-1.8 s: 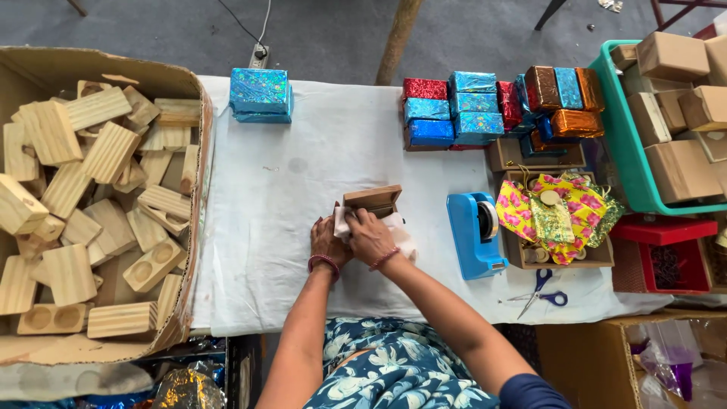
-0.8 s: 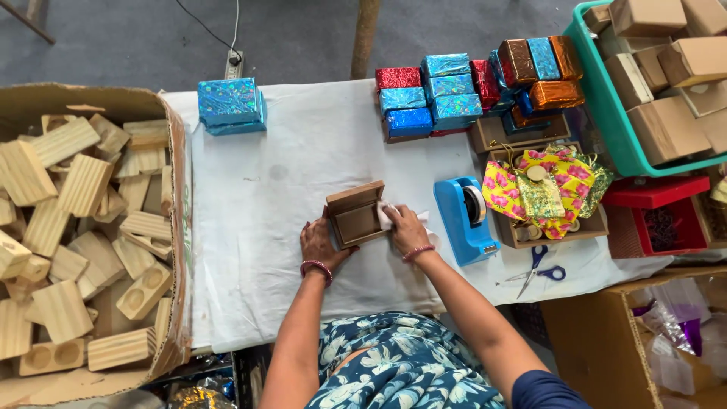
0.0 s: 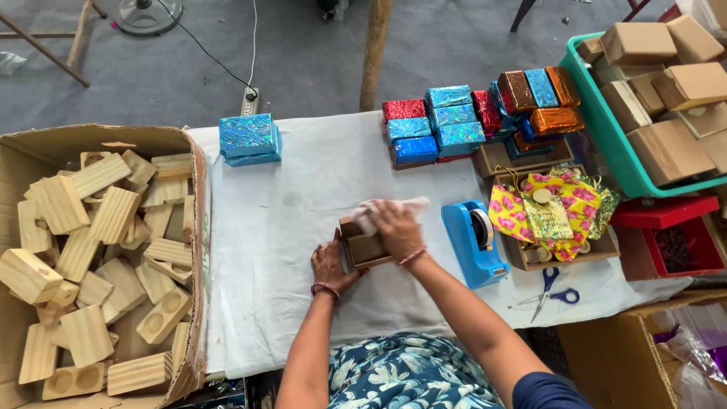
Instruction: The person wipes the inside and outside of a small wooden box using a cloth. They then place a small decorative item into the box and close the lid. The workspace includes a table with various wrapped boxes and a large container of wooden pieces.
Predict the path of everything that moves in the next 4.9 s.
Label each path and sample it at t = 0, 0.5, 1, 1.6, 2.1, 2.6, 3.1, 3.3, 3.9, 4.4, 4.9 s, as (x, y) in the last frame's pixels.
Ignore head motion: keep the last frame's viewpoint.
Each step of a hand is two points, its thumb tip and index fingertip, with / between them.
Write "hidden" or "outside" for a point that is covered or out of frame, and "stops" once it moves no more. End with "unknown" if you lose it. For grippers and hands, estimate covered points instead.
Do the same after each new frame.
pale pink cloth: (386, 211) (382, 228) (391, 229) (391, 249) (389, 255) (410, 259) (416, 227) (412, 239) (427, 253) (409, 233) (407, 235)
left hand: (368, 273)/(334, 230) (367, 272)/(337, 237) (368, 271)/(339, 229) (356, 267)/(339, 228) (351, 265)/(339, 227) (366, 269)/(340, 224) stops
right hand: (379, 224)/(368, 207) (356, 243)/(345, 235) (360, 242)/(355, 233) (354, 262)/(352, 251) (354, 270)/(354, 261) (389, 276)/(386, 261) (416, 237)/(409, 225) (409, 250)/(398, 237) (408, 256)/(402, 248) (366, 244)/(363, 235) (369, 246)/(362, 234)

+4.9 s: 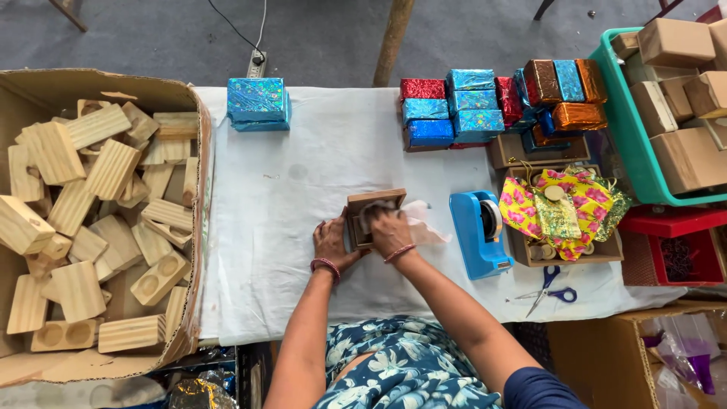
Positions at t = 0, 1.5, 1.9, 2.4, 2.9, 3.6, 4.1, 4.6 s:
pale pink cloth: (411, 222) (401, 238) (398, 228) (400, 227) (405, 227) (380, 254) (382, 248) (405, 233)
right hand: (371, 229)/(366, 217) (369, 264)/(367, 258) (371, 239)/(366, 231) (373, 238)/(366, 227) (369, 240)/(361, 232) (354, 230)/(359, 225) (379, 246)/(378, 239) (404, 232)/(398, 223)

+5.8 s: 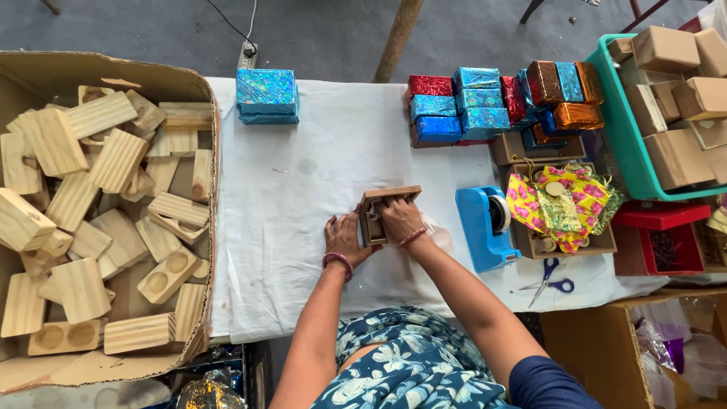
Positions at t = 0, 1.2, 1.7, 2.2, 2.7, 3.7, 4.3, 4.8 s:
small hinged wooden box: (386, 212) (386, 214) (383, 216) (385, 214) (372, 223) (386, 218) stops
pale pink cloth: (423, 229) (429, 233) (387, 215) (408, 242) (405, 204) (414, 194) (413, 221) (419, 218)
left hand: (380, 251)/(355, 205) (379, 251)/(355, 205) (376, 254)/(354, 206) (363, 250)/(354, 205) (376, 252)/(355, 213) stops
right hand: (385, 213)/(385, 209) (390, 229)/(392, 226) (377, 214)/(380, 206) (370, 259)/(369, 255) (378, 212)/(368, 195) (413, 198)/(405, 182) (419, 224)/(415, 209) (419, 225)/(413, 209)

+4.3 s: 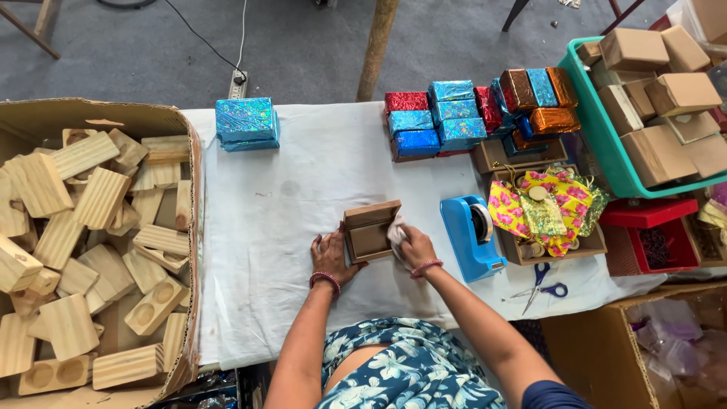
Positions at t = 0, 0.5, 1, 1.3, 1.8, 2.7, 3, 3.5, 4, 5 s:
pale pink cloth: (400, 235) (406, 232) (403, 232) (407, 252) (396, 245) (397, 242) (396, 244) (399, 236) (387, 239) (411, 245)
right hand: (406, 238)/(402, 224) (406, 239)/(399, 223) (402, 236)/(399, 217) (387, 260)/(384, 248) (390, 256)/(388, 253) (376, 234)/(375, 226) (364, 240)/(354, 230) (365, 236)/(356, 224) (355, 253)/(344, 242) (403, 266)/(391, 252)

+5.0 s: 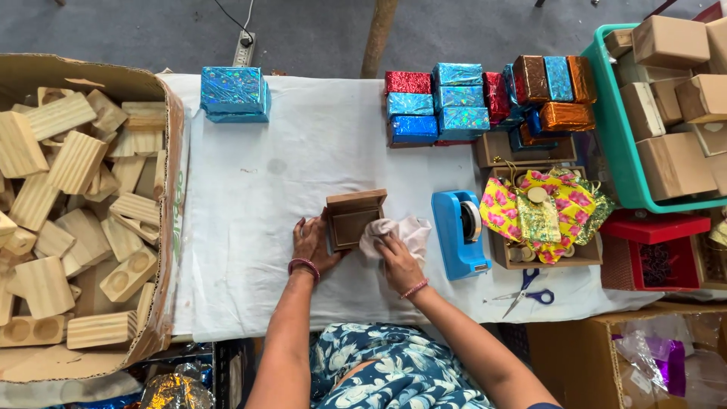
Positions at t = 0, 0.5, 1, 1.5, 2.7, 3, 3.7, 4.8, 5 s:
small hinged wooden box: (356, 218) (355, 217) (359, 213) (360, 213) (358, 215) (362, 231) (363, 221) (363, 233) (365, 237)
pale pink cloth: (396, 236) (380, 237) (378, 247) (389, 245) (396, 245) (392, 244) (387, 187) (381, 219) (383, 226)
left hand: (348, 252)/(323, 207) (343, 253)/(324, 208) (342, 253)/(326, 209) (343, 255)/(334, 215) (345, 250)/(332, 215) (362, 246)/(349, 225) (332, 214)/(357, 209) (343, 226)/(359, 217) (343, 225)/(361, 218)
right hand: (387, 257)/(376, 242) (377, 254)/(365, 246) (342, 254)/(341, 237) (360, 254)/(358, 250) (363, 249)/(364, 234) (380, 217)/(385, 210) (362, 196)/(374, 171) (356, 231)/(352, 208) (349, 243)/(355, 214)

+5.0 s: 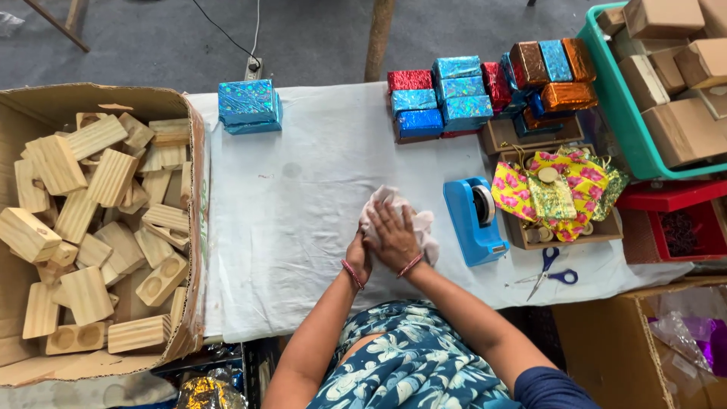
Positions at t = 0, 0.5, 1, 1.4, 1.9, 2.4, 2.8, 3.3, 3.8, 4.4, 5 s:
small hinged wooden box: (383, 233) (387, 236) (387, 239) (389, 239) (390, 235) (393, 235) (389, 240) (394, 237) (372, 228) (363, 222) (377, 213)
pale pink cloth: (399, 219) (401, 217) (401, 216) (416, 204) (417, 213) (428, 207) (415, 213) (412, 202) (373, 209) (379, 209) (384, 202)
left hand: (361, 222)/(377, 215) (369, 232)/(380, 223) (374, 236)/(384, 226) (371, 229)/(386, 229) (371, 228)/(385, 230) (371, 230)/(384, 231) (372, 228)/(384, 223) (406, 273)/(399, 255) (336, 219)/(358, 212) (343, 224)/(358, 223) (353, 211)/(366, 214)
right hand: (367, 238)/(371, 209) (369, 241)/(364, 222) (364, 257)/(361, 232) (385, 227)/(384, 207) (391, 216)/(397, 192) (394, 221)/(407, 189) (378, 238)/(377, 213) (418, 195)/(415, 206) (365, 240)/(364, 221) (374, 236)/(368, 224) (379, 226)/(374, 213)

